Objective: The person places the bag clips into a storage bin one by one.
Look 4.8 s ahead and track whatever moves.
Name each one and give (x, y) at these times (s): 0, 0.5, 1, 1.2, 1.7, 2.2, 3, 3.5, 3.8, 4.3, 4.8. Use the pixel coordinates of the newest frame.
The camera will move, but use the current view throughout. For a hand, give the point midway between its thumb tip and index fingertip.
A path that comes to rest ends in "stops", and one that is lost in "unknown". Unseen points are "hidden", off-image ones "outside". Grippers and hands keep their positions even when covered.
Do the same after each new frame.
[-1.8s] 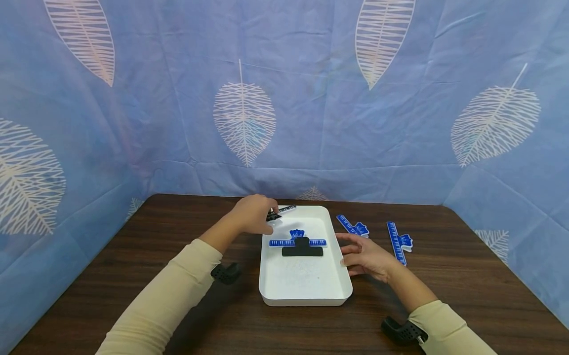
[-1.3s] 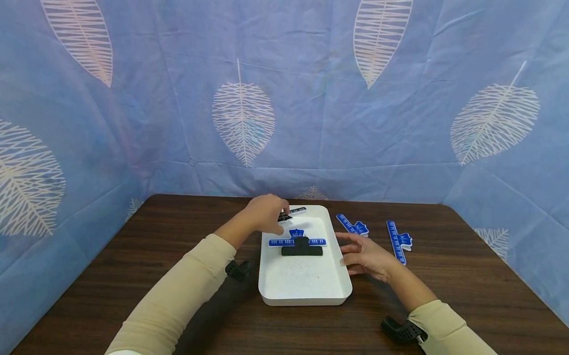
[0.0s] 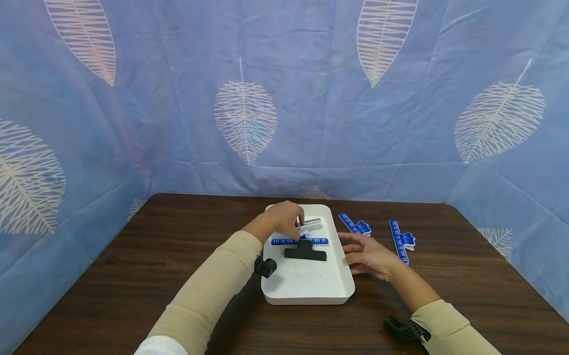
left hand: (308, 231) (305, 226) (301, 221) (300, 220) (294, 221) (283, 220) (271, 224) (267, 231) (265, 234) (265, 240) (267, 243)

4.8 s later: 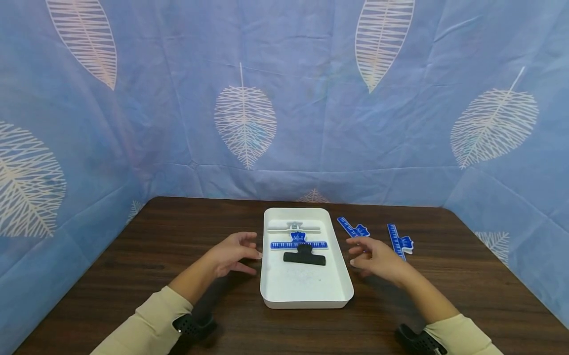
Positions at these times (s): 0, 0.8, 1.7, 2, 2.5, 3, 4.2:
right hand: (355, 252) (370, 248) (386, 246) (390, 244) (399, 243) (400, 243) (405, 245)

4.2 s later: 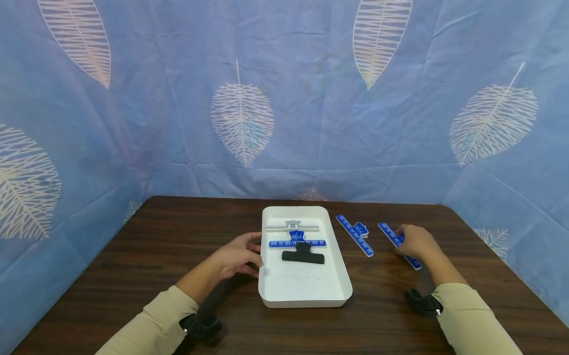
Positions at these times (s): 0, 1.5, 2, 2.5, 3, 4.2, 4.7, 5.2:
blue piano-key bag clip: (399, 245) (398, 247) (393, 247) (386, 245) (376, 245) (355, 243) (345, 244) (337, 245)
right hand: (404, 243) (401, 246) (395, 247) (387, 246) (375, 246) (358, 244) (349, 244) (341, 246)

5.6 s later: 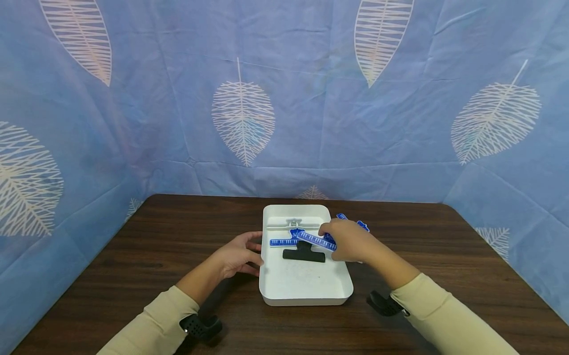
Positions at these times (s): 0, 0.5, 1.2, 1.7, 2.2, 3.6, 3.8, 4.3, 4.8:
blue piano-key bag clip: (330, 245) (322, 240) (309, 252) (305, 270) (305, 276) stops
right hand: (333, 246) (327, 240) (314, 254) (311, 256) (312, 251) (322, 247) (324, 246) (332, 243) (344, 240)

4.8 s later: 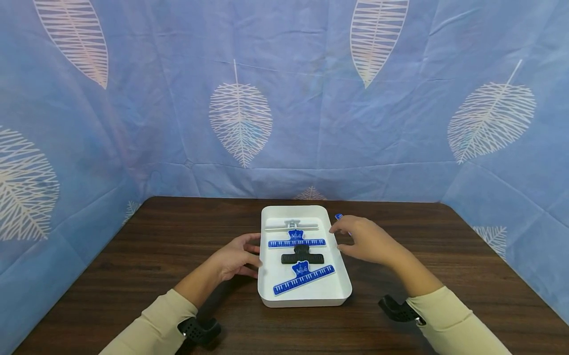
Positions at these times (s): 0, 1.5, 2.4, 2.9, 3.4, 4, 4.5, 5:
blue piano-key bag clip: (339, 217) (355, 233) (354, 232) (354, 233) (357, 236) (362, 239) (366, 243) (367, 243)
right hand: (342, 240) (360, 235) (357, 229) (355, 230) (357, 234) (363, 236) (367, 240) (368, 240)

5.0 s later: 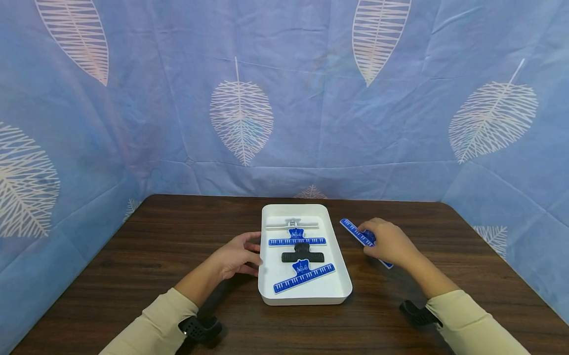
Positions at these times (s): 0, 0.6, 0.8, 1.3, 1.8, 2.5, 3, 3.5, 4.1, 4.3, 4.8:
blue piano-key bag clip: (367, 242) (360, 236) (356, 236) (347, 233) (334, 232) (316, 230) (312, 228) (312, 232) (311, 242) stops
right hand: (368, 239) (362, 236) (358, 234) (346, 231) (333, 231) (315, 232) (312, 229) (312, 231) (315, 235) (315, 236) (321, 237)

